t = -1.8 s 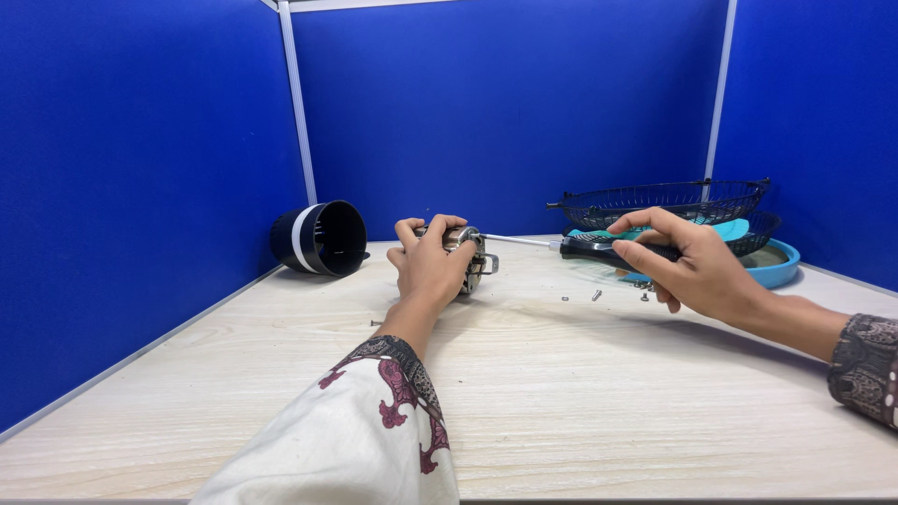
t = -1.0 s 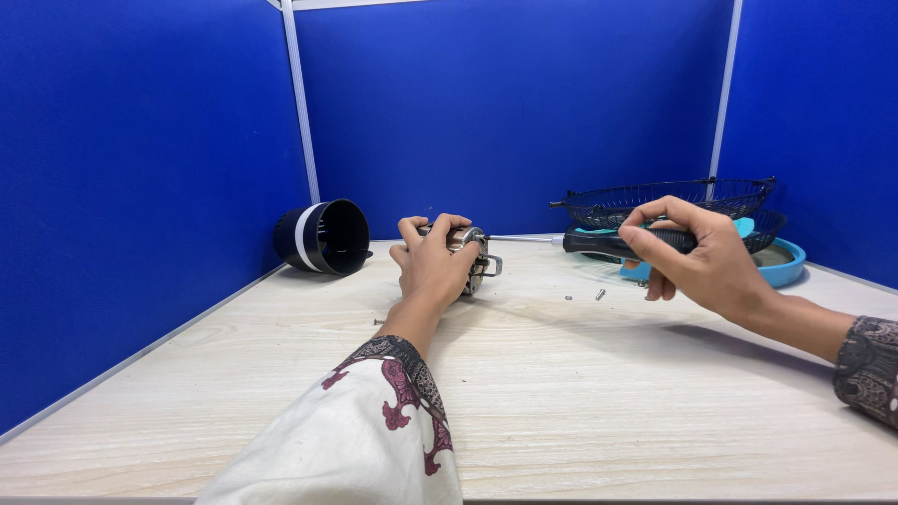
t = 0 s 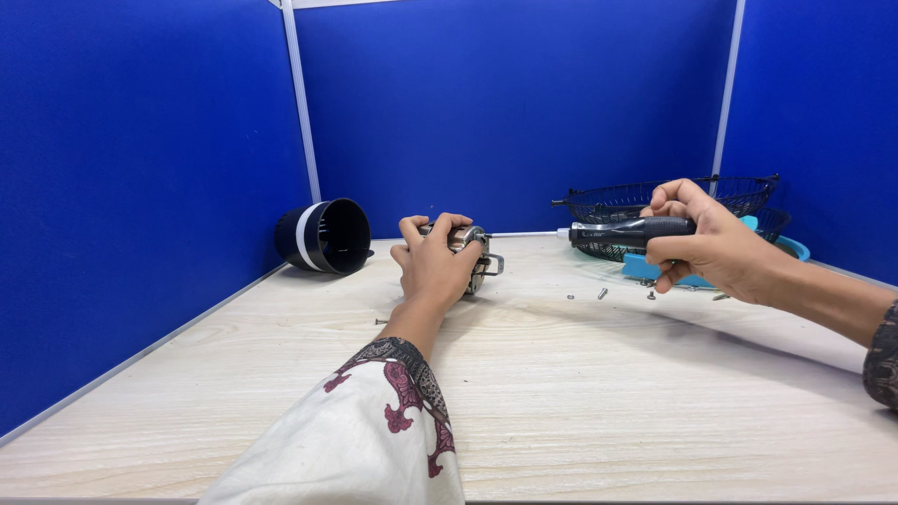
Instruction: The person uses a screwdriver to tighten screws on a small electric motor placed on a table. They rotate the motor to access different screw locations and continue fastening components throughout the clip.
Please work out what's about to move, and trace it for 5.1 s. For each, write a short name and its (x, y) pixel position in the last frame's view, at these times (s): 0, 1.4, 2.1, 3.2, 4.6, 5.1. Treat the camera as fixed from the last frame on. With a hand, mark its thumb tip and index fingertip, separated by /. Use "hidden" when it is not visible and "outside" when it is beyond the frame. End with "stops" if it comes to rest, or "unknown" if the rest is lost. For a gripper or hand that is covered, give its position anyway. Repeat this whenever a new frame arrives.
right hand: (642, 257)/(642, 207) (628, 247)/(628, 225) (629, 232)/(625, 228) (638, 223)/(632, 211) (629, 220)/(634, 188) (633, 249)/(631, 205)

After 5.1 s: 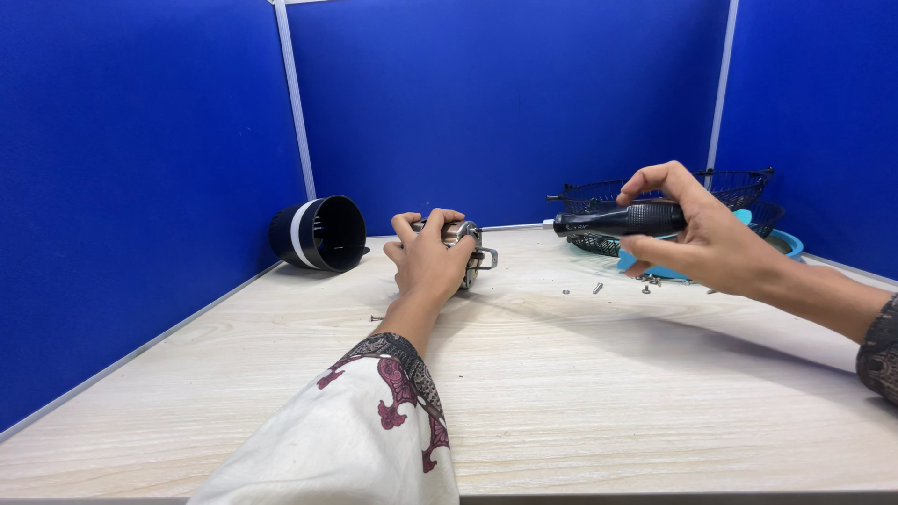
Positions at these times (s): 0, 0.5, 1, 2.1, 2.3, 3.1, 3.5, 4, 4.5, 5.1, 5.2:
right hand: (628, 242)/(626, 198) (608, 268)/(617, 228) (623, 222)/(612, 219) (621, 218)/(618, 220) (621, 249)/(620, 211) (613, 242)/(617, 229) (616, 263)/(616, 226) (623, 239)/(622, 192) (610, 231)/(614, 178) (601, 255)/(597, 220) (612, 257)/(603, 218)

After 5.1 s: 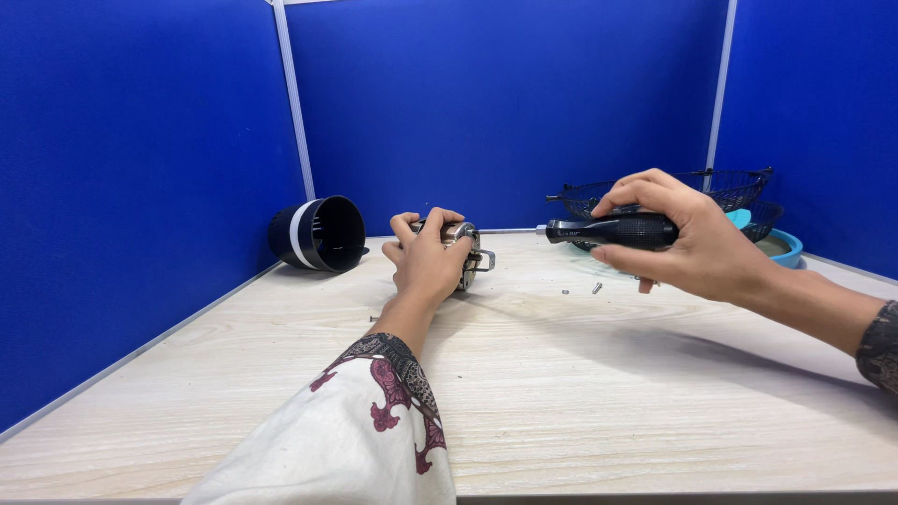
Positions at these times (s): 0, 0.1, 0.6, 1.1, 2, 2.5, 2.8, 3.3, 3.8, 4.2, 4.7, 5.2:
black-handled screwdriver: (571, 231) (568, 231) (570, 239) (568, 228) (568, 235) (569, 251) (571, 242) (568, 251) (574, 243) (570, 236) (572, 243) (577, 242)
left hand: (467, 244)/(463, 229) (467, 245)/(462, 228) (467, 244)/(462, 229) (468, 248)/(460, 228) (470, 244)/(418, 228) stops
right hand: (599, 256)/(595, 221) (610, 258)/(602, 219) (600, 269)/(590, 230) (604, 247)/(602, 202) (606, 257)/(606, 231) (593, 247)/(600, 258) (594, 269)/(585, 244) (606, 279)/(590, 248) (606, 250)/(599, 241) (604, 260)/(594, 229) (590, 280)/(584, 232) (602, 262)/(601, 242)

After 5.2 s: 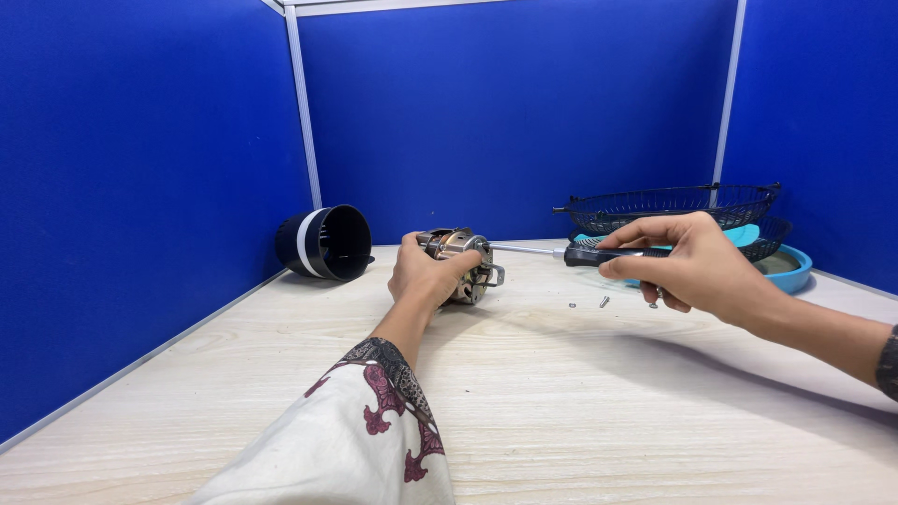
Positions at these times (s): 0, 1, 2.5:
right hand: (610, 276)/(609, 256) (624, 262)/(616, 276) (597, 288)/(590, 255)

